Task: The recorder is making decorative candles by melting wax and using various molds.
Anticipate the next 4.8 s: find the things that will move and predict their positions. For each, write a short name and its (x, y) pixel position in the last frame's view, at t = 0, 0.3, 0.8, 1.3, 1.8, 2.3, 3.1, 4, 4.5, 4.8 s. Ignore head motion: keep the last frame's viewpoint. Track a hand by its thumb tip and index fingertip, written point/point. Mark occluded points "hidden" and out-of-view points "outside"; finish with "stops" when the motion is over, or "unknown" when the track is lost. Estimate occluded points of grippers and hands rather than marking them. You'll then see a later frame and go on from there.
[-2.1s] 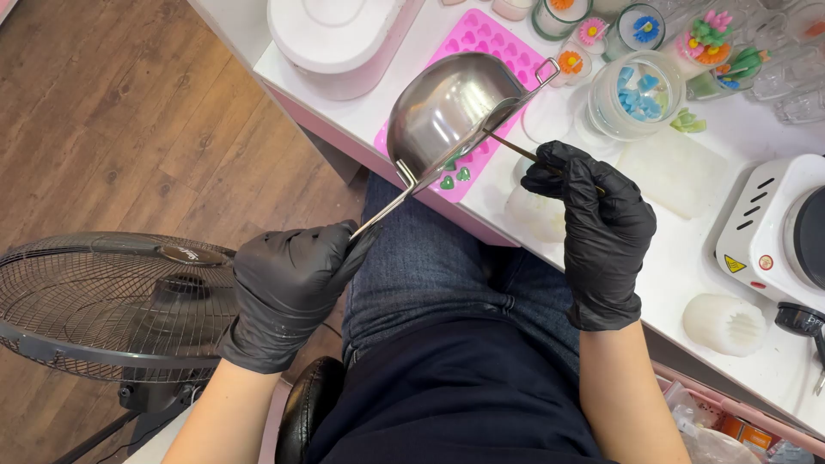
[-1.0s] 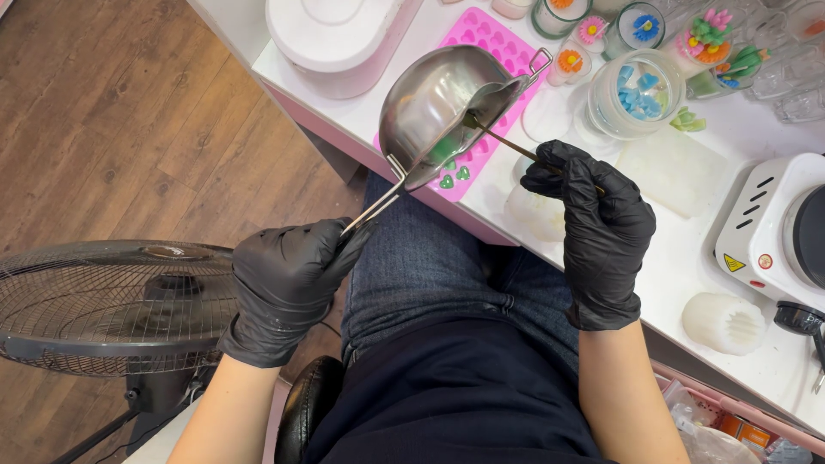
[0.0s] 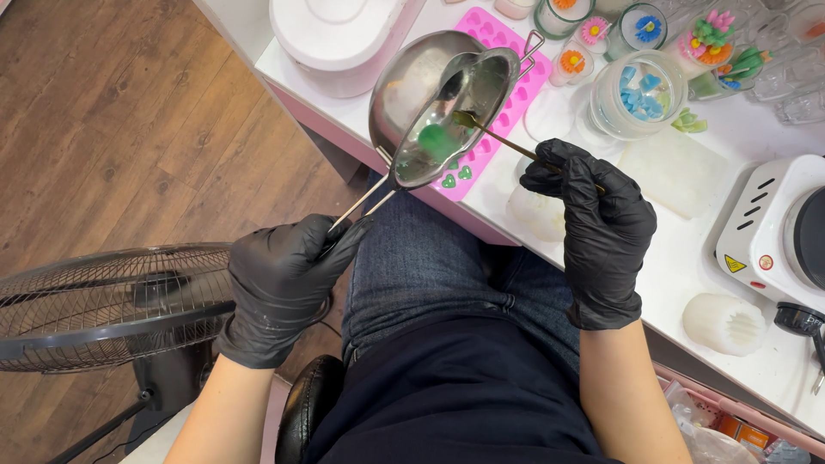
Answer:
steel melting pot with wire handle: (440, 106) (419, 113) (418, 118) (427, 122) (434, 122) (445, 121) (455, 122) (455, 119) (451, 119) (448, 116)
left hand: (362, 234)/(328, 244) (342, 240)/(311, 253) (342, 244)/(308, 256) (344, 241)/(320, 244) (344, 241)/(321, 243) (349, 245)/(328, 234) (345, 242)/(331, 230) (335, 246)/(327, 226) (338, 241)/(326, 224) (343, 244)/(323, 228)
right hand: (570, 167)/(558, 147) (553, 174)/(545, 153) (552, 168)/(540, 149) (553, 172)/(543, 150) (556, 172)/(547, 152) (562, 169)/(554, 149) (573, 170)/(562, 148) (573, 168)/(562, 147) (558, 176)/(549, 158) (574, 176)/(571, 161)

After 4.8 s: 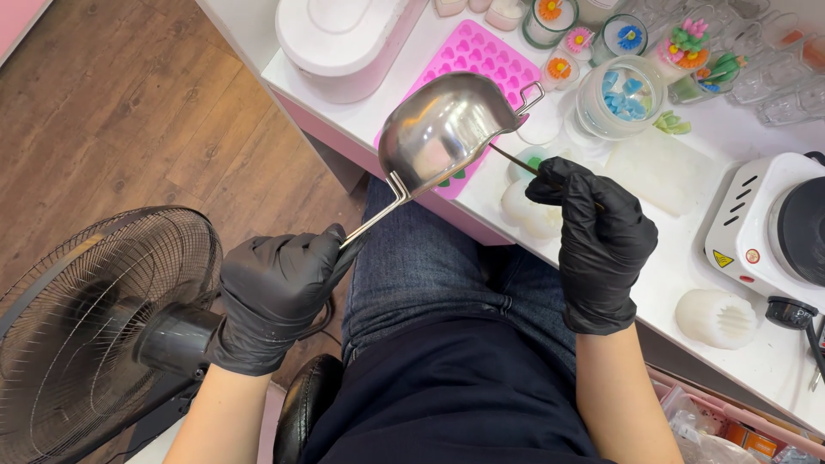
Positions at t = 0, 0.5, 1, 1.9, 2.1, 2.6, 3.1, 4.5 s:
long gold spoon: (531, 170) (526, 176) (541, 176) (532, 177) (522, 180) (526, 177) (519, 181) (503, 182)
right hand: (567, 182)/(564, 168) (564, 184)/(551, 168) (594, 183)/(574, 172) (579, 183)/(560, 168) (569, 185)/(550, 172) (566, 183)/(551, 168) (547, 191)/(544, 172) (519, 203)/(522, 184)

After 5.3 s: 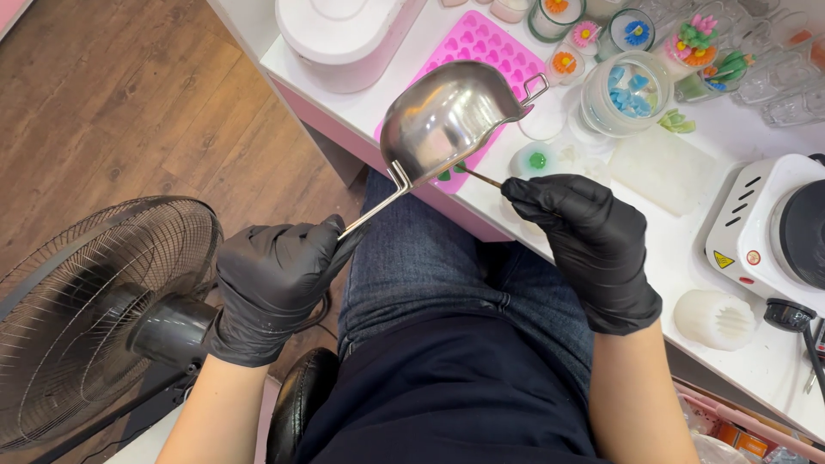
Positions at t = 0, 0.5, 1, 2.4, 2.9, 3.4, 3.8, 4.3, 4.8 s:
steel melting pot with wire handle: (450, 119) (456, 116) (453, 113) (449, 113) (441, 110) (439, 112) (428, 117) (584, 188) outside
long gold spoon: (503, 187) (517, 167) (512, 185) (496, 190) (503, 189) (510, 166) (536, 156) (780, 253) outside
left hand: (348, 238)/(333, 221) (352, 234)/(332, 227) (354, 235)/(332, 219) (348, 231)/(326, 234) (346, 230)/(323, 232) (350, 237)/(322, 247) (356, 236)/(344, 246) (454, 289)/(454, 278) (771, 330)/(728, 339)
right hand: (523, 209)/(525, 190) (532, 190)/(540, 170) (539, 207)/(553, 190) (522, 208)/(524, 192) (531, 206)/(544, 190) (533, 190)/(551, 171) (568, 181)/(573, 154) outside outside

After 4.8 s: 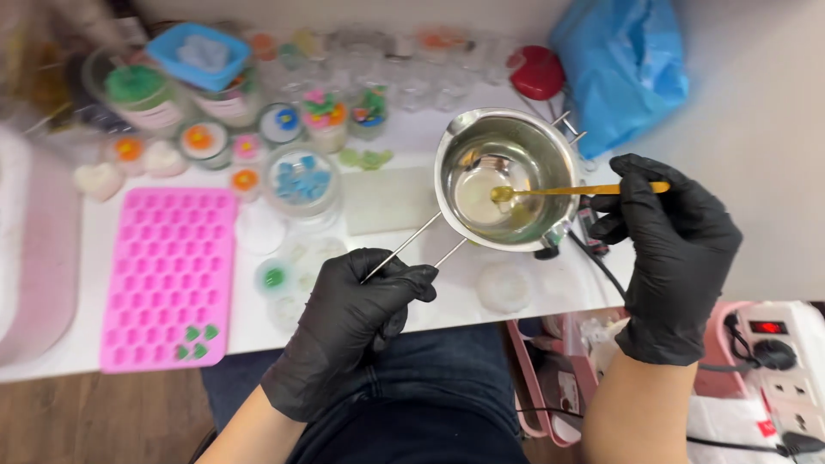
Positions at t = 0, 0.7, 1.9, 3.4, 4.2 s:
steel melting pot with wire handle: (507, 179) (537, 168) (535, 160) stops
long gold spoon: (580, 191) (566, 174) (566, 174) (612, 139) (644, 268)
round white cotton pad: (260, 229) (260, 229) (336, 304) (440, 247) (485, 287)
left hand: (429, 271)/(421, 294) (456, 240)/(486, 255) (318, 314)/(296, 299) (406, 253)/(422, 235) (430, 288)/(464, 273)
right hand: (628, 183)/(627, 163) (508, 302)/(506, 285) (636, 232)/(643, 217) (680, 156)/(674, 142) (753, 258)/(727, 272)

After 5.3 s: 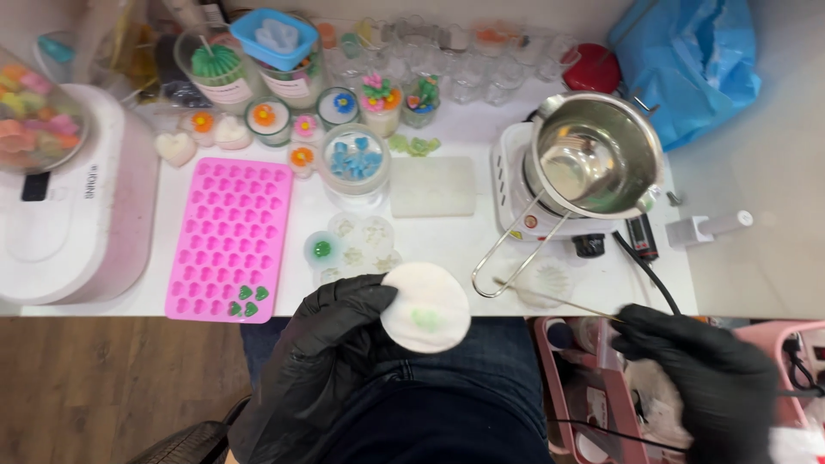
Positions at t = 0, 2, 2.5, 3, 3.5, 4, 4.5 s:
steel melting pot with wire handle: (594, 155) (594, 155) (581, 154) (593, 181) (588, 193) (592, 195) (598, 195)
long gold spoon: (567, 303) (515, 232) stops
round white cotton pad: (424, 307) (628, 252) (695, 75) (618, 97) (619, 142) (620, 180) hidden
left hand: (374, 309)/(394, 288) (521, 235)/(515, 194) (547, 244)/(565, 251) (560, 246)/(591, 271) (557, 286)/(585, 297) (552, 293)/(580, 301) (557, 295)/(583, 306)

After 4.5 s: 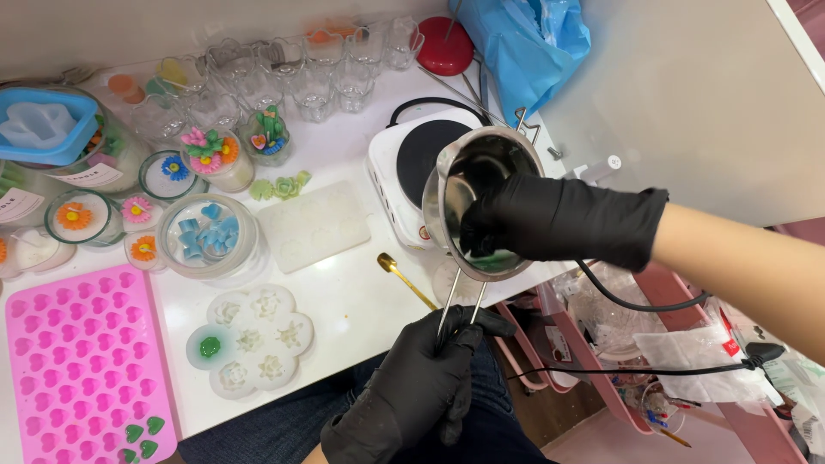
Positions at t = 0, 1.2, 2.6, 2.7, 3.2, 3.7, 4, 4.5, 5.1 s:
steel melting pot with wire handle: (487, 202) (469, 185) (445, 204) stops
round white cotton pad: hidden (486, 351) (283, 356) (283, 356) (283, 356) (283, 356) (283, 356) (283, 356) hidden
bunch of pale green wax pieces: (276, 188) (276, 188) (296, 173) (296, 176) (299, 187) (289, 280) (310, 305) (296, 308) (305, 300)
small pale green wax piece: (303, 178) (303, 178) (303, 178) (303, 178) (303, 178) (303, 178) (303, 178) (303, 168) (280, 299)
left hand: (477, 333)/(506, 332) (412, 276)/(467, 293) (265, 366)/(257, 338) (265, 380)/(259, 349) (268, 385)/(271, 355) (236, 298)/(266, 267) (252, 301)/(279, 267) (236, 311)/(262, 269) (258, 300)/(263, 267)
right hand: (481, 238)/(472, 237) (508, 333)/(484, 318) (285, 212)/(256, 179) (291, 208)/(258, 179) (286, 193)/(267, 178) (282, 289)/(273, 266) (291, 213)/(288, 190) (285, 180)/(296, 161) (303, 312)/(287, 286)

